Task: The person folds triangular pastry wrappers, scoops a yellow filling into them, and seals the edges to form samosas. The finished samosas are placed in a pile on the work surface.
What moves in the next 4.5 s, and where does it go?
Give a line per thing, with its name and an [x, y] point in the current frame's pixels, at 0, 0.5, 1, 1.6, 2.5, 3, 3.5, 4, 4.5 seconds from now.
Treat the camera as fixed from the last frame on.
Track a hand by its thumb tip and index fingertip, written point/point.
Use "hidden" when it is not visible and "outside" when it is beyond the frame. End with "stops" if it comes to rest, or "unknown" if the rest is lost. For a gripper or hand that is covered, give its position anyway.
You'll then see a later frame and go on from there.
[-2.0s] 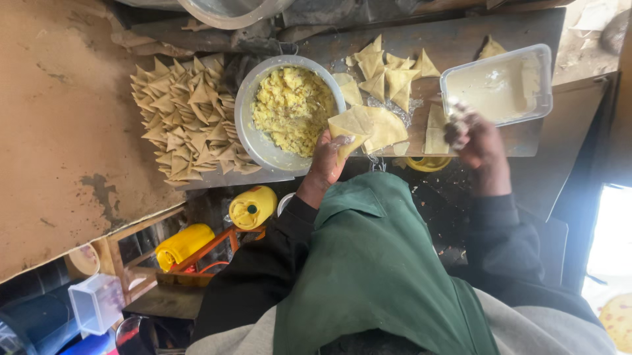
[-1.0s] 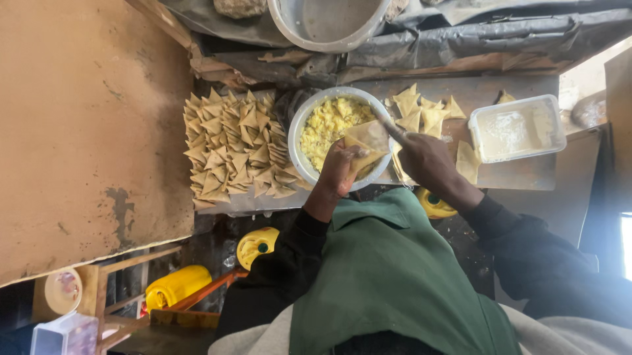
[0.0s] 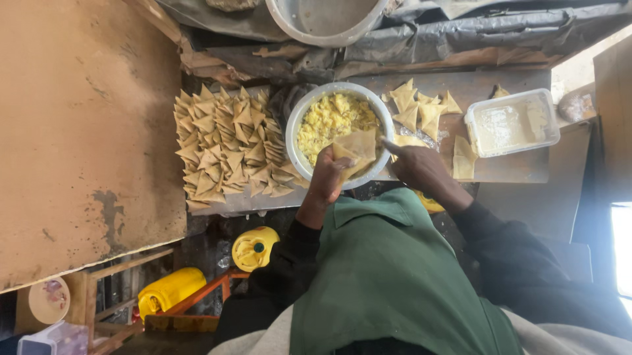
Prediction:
filled triangular samosa: [354, 153] [358, 157] [346, 164] [352, 178] [290, 194] [282, 175] [283, 183] stops
pastry wrapper folded into a samosa: [463, 158] [463, 158] [463, 158] [463, 158] [463, 158] [463, 158] [463, 158] [450, 161] [442, 160]
left hand: [354, 160]/[359, 143] [357, 167]/[360, 141] [343, 166]/[347, 152] [352, 180]/[355, 170] [298, 199]/[291, 195] [284, 182]/[283, 177] [301, 202]/[302, 205] [380, 163]/[382, 157] [365, 169]/[363, 169]
right hand: [392, 167]/[378, 132] [376, 157]/[377, 123] [359, 164]/[352, 136] [350, 160]/[345, 129] [359, 188]/[353, 174] [422, 172]/[417, 163] [439, 152]/[442, 144] [453, 168]/[461, 167] [446, 163]/[450, 151]

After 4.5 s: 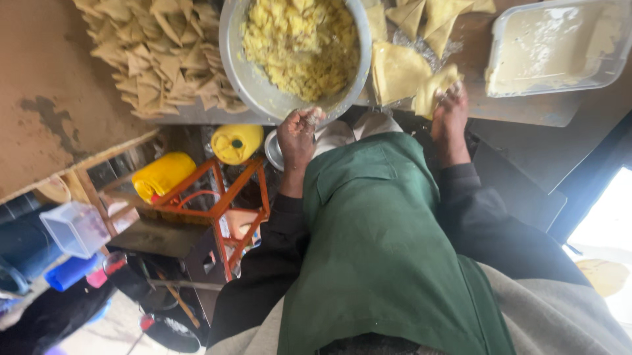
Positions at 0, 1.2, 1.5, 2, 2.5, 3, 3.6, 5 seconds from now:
pastry wrapper folded into a samosa: [434, 89] [394, 79] [392, 77] [417, 99] [398, 109] [399, 66] [407, 73] [403, 74]
left hand: [319, 114]/[317, 110] [197, 123]/[184, 112] [275, 124]/[275, 115] [399, 119]/[405, 106] [370, 99]/[369, 87] [391, 97]/[400, 84] [387, 100]/[398, 83] [380, 94]/[384, 98]
right hand: [440, 90]/[452, 70] [399, 53]/[400, 41] [394, 71]/[400, 67] [406, 119]/[413, 111] [422, 102]/[426, 98] [419, 89]/[412, 68] [503, 49]/[513, 35] [412, 100]/[405, 74]

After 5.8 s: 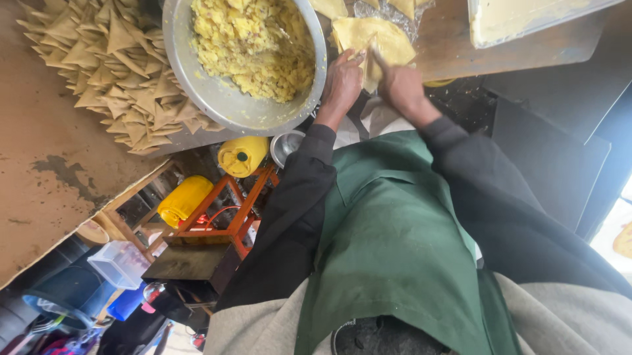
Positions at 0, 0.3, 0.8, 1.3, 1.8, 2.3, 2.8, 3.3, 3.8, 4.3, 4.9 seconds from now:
pastry wrapper folded into a samosa: [378, 51] [382, 52] [384, 53] [382, 53] [372, 65] [369, 79] [276, 125] [199, 175] [178, 177] [199, 152] [222, 106]
small metal spoon: [286, 37] [286, 37] [286, 37] [286, 37] [286, 37] [285, 28] [284, 20] [282, 12] [278, 66] [315, 78] [219, 136]
left hand: [358, 73]/[357, 78] [361, 61]/[368, 46] [377, 30]/[367, 35] [362, 38]/[369, 21] [369, 64]/[349, 43] [354, 78]/[361, 56] [313, 142]/[308, 135] [214, 169]/[197, 168] [195, 169]/[180, 168] [216, 154]/[193, 148] [241, 117]/[220, 96]
right hand: [384, 85]/[376, 53] [409, 55]/[420, 41] [385, 78]/[393, 53] [386, 78]/[393, 59] [382, 71]/[388, 61] [376, 92]/[373, 78] [293, 161]/[275, 157] [295, 25]/outside [296, 68]/[275, 62] [322, 75]/[323, 80] [239, 143]/[218, 138]

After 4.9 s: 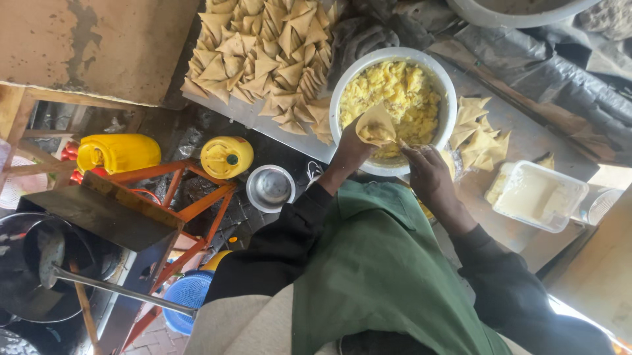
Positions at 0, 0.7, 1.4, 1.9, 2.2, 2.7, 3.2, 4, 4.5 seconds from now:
pastry wrapper folded into a samosa: [375, 126] [331, 107] [404, 98] [371, 117] [378, 127] [414, 137] [417, 164] [485, 183] [501, 186]
small metal spoon: [400, 146] [398, 126] hidden hidden hidden hidden hidden hidden hidden
left hand: [383, 143]/[379, 120] [347, 127]/[341, 105] [400, 121]/[403, 80] [381, 129]/[379, 112] [380, 122]/[387, 116] [416, 142]/[420, 128] [424, 172]/[419, 156] [482, 185]/[492, 174] [467, 198]/[503, 187]
right hand: [407, 160]/[401, 147] [399, 134]/[395, 129] [396, 115]/[396, 97] [370, 112]/[373, 92] [397, 117]/[399, 96] [432, 152]/[435, 142] [511, 180]/[523, 170] [516, 221]/[515, 191] [483, 219]/[491, 185]

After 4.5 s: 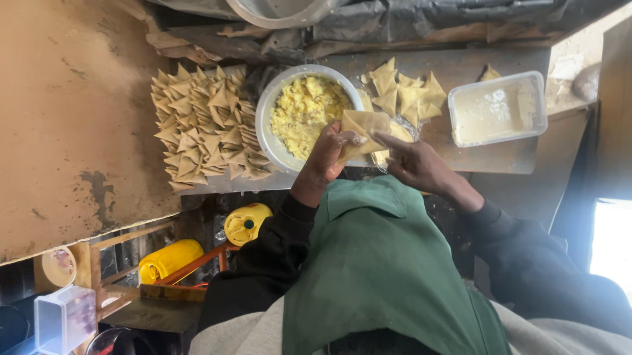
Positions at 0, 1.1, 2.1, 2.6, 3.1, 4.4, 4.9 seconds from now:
pastry wrapper folded into a samosa: [364, 132] [268, 171] [288, 166] [315, 179] [283, 168] [432, 93] [432, 93]
left hand: [347, 157]/[364, 131] [271, 179]/[269, 159] [286, 170]/[290, 155] [306, 176]/[320, 165] [277, 178]/[280, 162] [358, 188]/[338, 162] [344, 199]/[337, 181]
right hand: [397, 164]/[383, 133] [307, 182]/[276, 169] [290, 170]/[273, 143] [299, 163]/[278, 145] [298, 169]/[289, 146] [413, 120]/[418, 113] [406, 135]/[400, 128]

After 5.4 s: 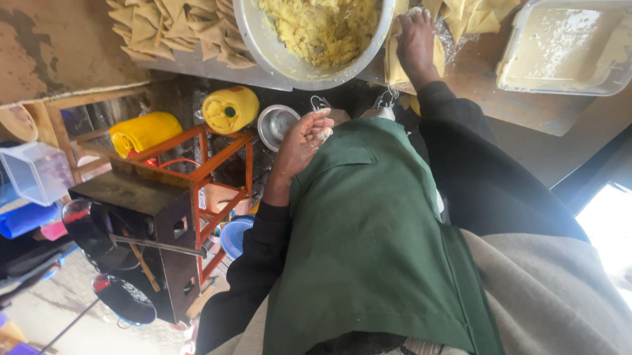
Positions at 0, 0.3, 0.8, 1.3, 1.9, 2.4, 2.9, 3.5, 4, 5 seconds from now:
thin pastry wrapper: [410, 54] [404, 49] [424, 83] [414, 82] [414, 48] [418, 50] [421, 48] [415, 53] [415, 52] [422, 56]
left hand: [329, 132]/[329, 111] [328, 130]/[327, 110] [414, 114]/[423, 83] [400, 83]/[401, 78] [394, 80]/[409, 64] [399, 83]/[409, 58] [405, 76]/[406, 55] [390, 73]/[397, 66] [387, 71]/[392, 73] [400, 63]/[414, 44]
right hand: [401, 33]/[400, 17] [413, 33]/[410, 26] [439, 108]/[439, 104] [428, 92]/[430, 82] [429, 77]/[424, 50] [514, 42]/[513, 54] [558, 47]/[552, 48] [412, 84]/[417, 53] [413, 96]/[403, 77] [436, 72]/[446, 62]

